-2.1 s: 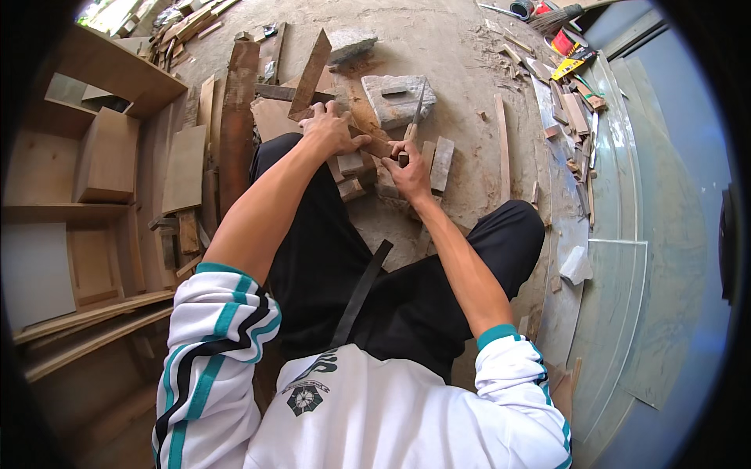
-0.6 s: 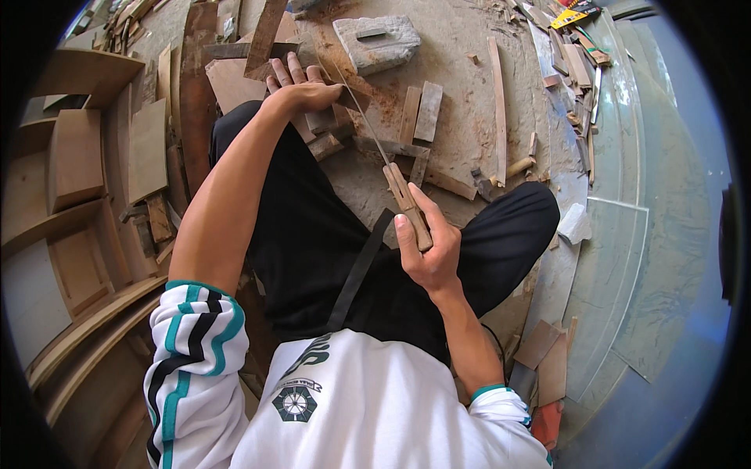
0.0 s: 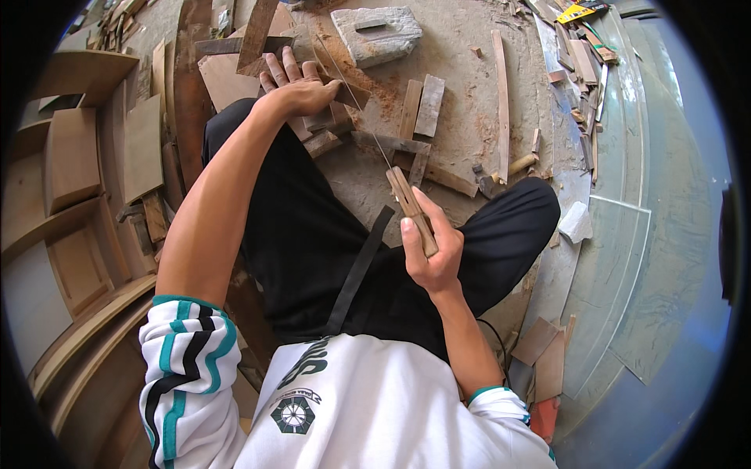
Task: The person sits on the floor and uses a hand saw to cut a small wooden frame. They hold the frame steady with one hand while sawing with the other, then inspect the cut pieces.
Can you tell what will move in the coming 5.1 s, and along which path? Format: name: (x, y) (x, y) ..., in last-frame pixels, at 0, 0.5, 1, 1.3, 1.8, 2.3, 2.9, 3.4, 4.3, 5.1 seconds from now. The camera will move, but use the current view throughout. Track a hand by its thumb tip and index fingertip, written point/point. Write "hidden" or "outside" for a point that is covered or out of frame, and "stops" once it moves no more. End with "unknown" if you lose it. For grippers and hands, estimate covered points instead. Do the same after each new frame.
hand saw with wooden handle: (390, 166) (388, 153) (384, 142) (394, 169) (381, 143) (391, 165) (397, 165) (383, 148) (379, 139) (390, 171)
left hand: (336, 83)/(309, 67) (338, 82)/(309, 64) (345, 80)/(312, 59) (350, 83)/(318, 63) (323, 59)/(306, 48) (317, 64)/(282, 53) (311, 62)/(291, 52) (314, 66)/(295, 53) (316, 66)/(305, 58) (310, 55)/(301, 52)
right hand: (408, 221)/(418, 188) (406, 204)/(413, 173) (403, 188)/(411, 161) (411, 218)/(421, 187) (398, 191)/(405, 163) (410, 219)/(418, 186) (424, 219)/(422, 189) (408, 196)/(407, 174) (406, 189)/(403, 167) (413, 219)/(412, 196)

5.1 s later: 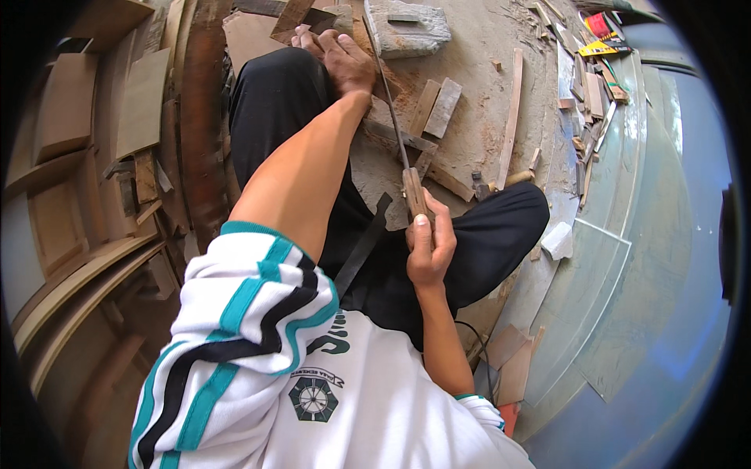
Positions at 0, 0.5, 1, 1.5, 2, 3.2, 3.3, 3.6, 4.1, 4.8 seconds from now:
hand saw with wooden handle: (406, 166) (408, 135) (404, 113) (396, 109) (398, 120) (411, 139) (408, 132) (396, 120) (396, 88) (409, 157)
left hand: (344, 36)/(334, 31) (345, 45)/(339, 37) (346, 43)/(342, 37) (344, 44)/(341, 38) (344, 44)/(339, 39) (340, 45)/(338, 39) (339, 46)/(338, 40) (337, 44)/(334, 40) (342, 46)/(340, 41) (343, 52)/(343, 48)
right hand: (421, 217)/(422, 194) (428, 188)/(425, 170) (420, 160)/(417, 147) (418, 159)/(414, 146) (421, 182)/(419, 165) (434, 200)/(436, 179) (433, 188)/(434, 167) (391, 182)/(403, 145) (416, 147)/(414, 115) (423, 231)/(421, 191)

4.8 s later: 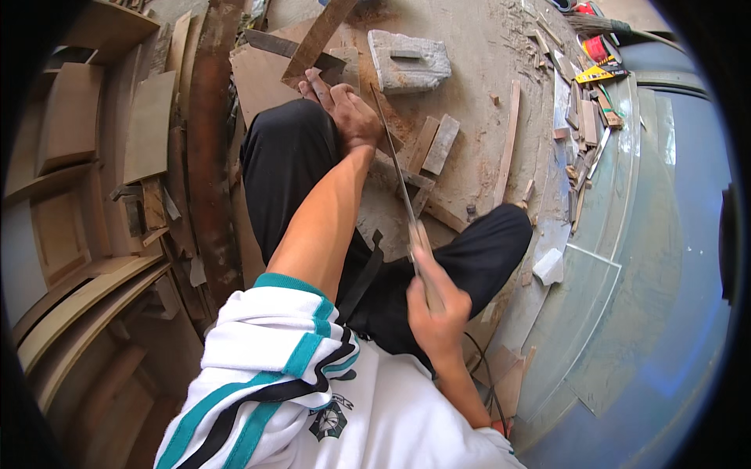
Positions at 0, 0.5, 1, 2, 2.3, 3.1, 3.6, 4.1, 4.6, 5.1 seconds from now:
hand saw with wooden handle: (410, 211) (416, 229) (419, 248) (414, 253) (410, 215) (423, 220) (415, 172) (399, 128) (393, 120) (425, 203)
left hand: (349, 94)/(348, 89) (350, 91)/(347, 84) (349, 91)/(346, 84) (350, 92)/(348, 86) (339, 79)/(336, 77) (345, 74)/(334, 67) (351, 85)/(323, 67) (352, 88)/(322, 66) (351, 91)/(323, 70) (353, 85)/(322, 61)
right hand: (420, 278)/(419, 244) (423, 293)/(424, 262) (424, 309)/(426, 279) (416, 310)/(418, 282) (412, 274)/(414, 249) (431, 268)/(444, 235) (434, 220)/(445, 189) (412, 187)/(422, 158) (402, 175)/(415, 148) (437, 255)/(451, 226)

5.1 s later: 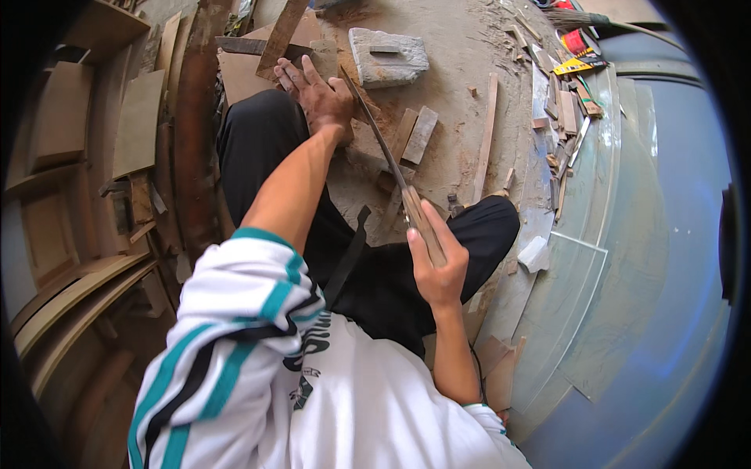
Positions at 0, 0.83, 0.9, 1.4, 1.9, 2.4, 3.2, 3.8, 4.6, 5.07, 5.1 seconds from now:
hand saw with wooden handle: (401, 182) (384, 153) (385, 151) (400, 169) (376, 130) (375, 113) (397, 183) (378, 136) (377, 120) stops
right hand: (416, 232)/(428, 203) (408, 218)/(420, 185) (399, 205)/(410, 173) (413, 212)/(423, 178) (397, 185)/(407, 154) (390, 169)/(400, 143) (409, 223)/(416, 198) (390, 189)/(401, 162) (393, 180)/(402, 151) (385, 154)/(395, 129) (383, 158)/(394, 130)

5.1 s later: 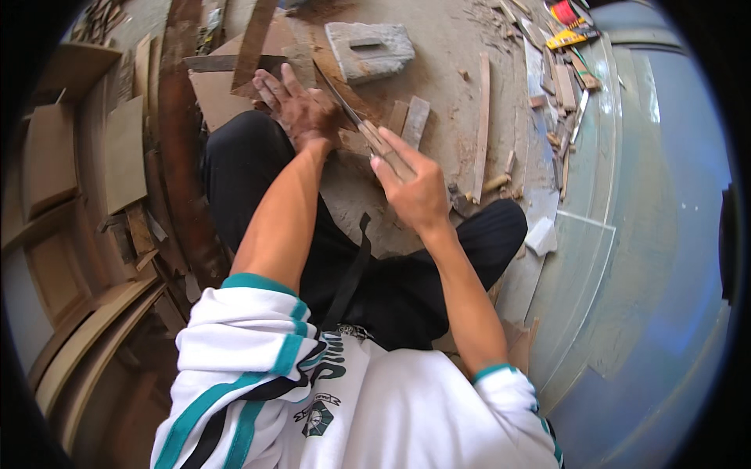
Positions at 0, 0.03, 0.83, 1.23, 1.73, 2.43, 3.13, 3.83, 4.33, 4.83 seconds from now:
hand saw with wooden handle: (360, 123) (358, 126) (359, 134) (358, 137) (359, 142) (367, 148) (362, 146) (362, 149) (364, 149) (373, 156)
small wooden frame: (259, 83) (257, 82) (271, 75) (265, 69) (271, 70) (280, 66) (265, 86) (262, 89) stops
left hand: (312, 89)/(283, 64) (313, 91)/(284, 65) (319, 90)/(292, 64) (323, 70)/(300, 47) (322, 59)/(285, 43) (320, 65)/(300, 39) (313, 76)/(262, 69) (309, 79)/(262, 71) (305, 87)/(271, 76) (309, 90)/(277, 75)
right hand: (374, 165)/(381, 136) (372, 171)/(380, 138) (364, 169)/(372, 140) (367, 167)/(373, 135) (360, 174)/(370, 140) (369, 183)/(380, 151) (373, 186)/(380, 156) (371, 187)/(377, 153) (379, 192)/(387, 158) (390, 198)/(397, 164)

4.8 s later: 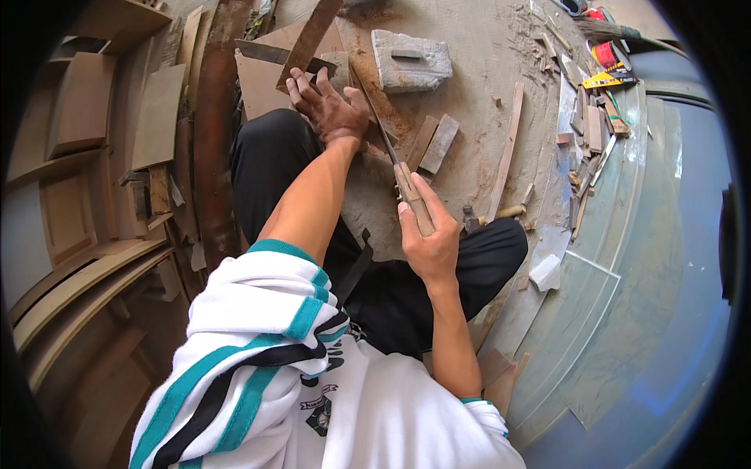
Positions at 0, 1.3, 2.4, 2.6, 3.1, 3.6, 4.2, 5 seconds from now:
hand saw with wooden handle: (397, 163) (396, 139) (387, 134) (403, 196) (390, 160) (394, 175) (420, 247) (386, 156)
right hand: (405, 205)/(417, 174) (403, 183)/(414, 150) (395, 169)/(403, 140) (412, 254)/(427, 207) (397, 214)/(411, 174) (402, 233)/(417, 195) (423, 297)/(441, 264) (390, 200)/(400, 175)

